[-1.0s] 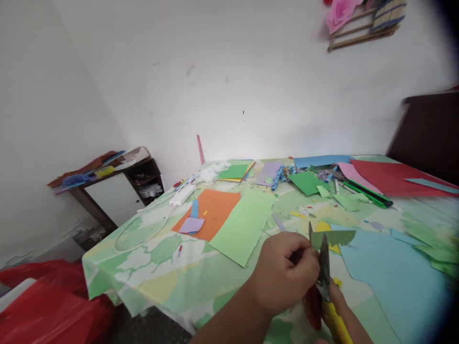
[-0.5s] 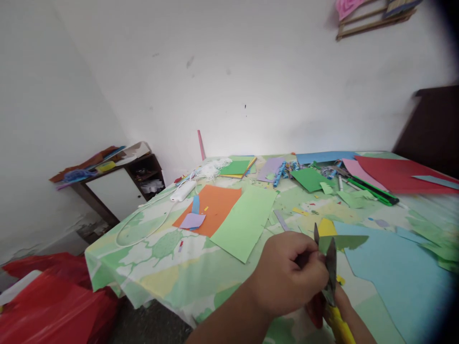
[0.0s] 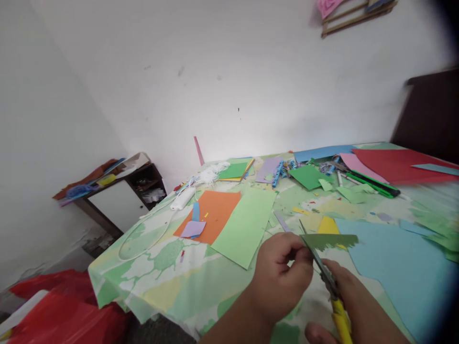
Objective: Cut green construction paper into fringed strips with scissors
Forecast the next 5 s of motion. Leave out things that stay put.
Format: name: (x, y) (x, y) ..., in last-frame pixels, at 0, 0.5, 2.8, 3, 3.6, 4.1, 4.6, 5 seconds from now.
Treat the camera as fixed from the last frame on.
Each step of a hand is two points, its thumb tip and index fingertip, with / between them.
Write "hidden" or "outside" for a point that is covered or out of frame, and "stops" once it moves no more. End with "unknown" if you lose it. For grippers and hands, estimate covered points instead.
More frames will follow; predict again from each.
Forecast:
fringed green paper strip: (329, 241) (311, 239) (311, 243) (305, 239) (315, 244) (310, 237) (318, 245) (319, 237)
left hand: (306, 252)/(313, 263) (296, 250)/(307, 262) (293, 249)/(299, 270) (291, 247)/(298, 270) (300, 252)/(300, 272) (301, 250)/(306, 265) (307, 252)/(302, 273) (309, 255)/(306, 271)

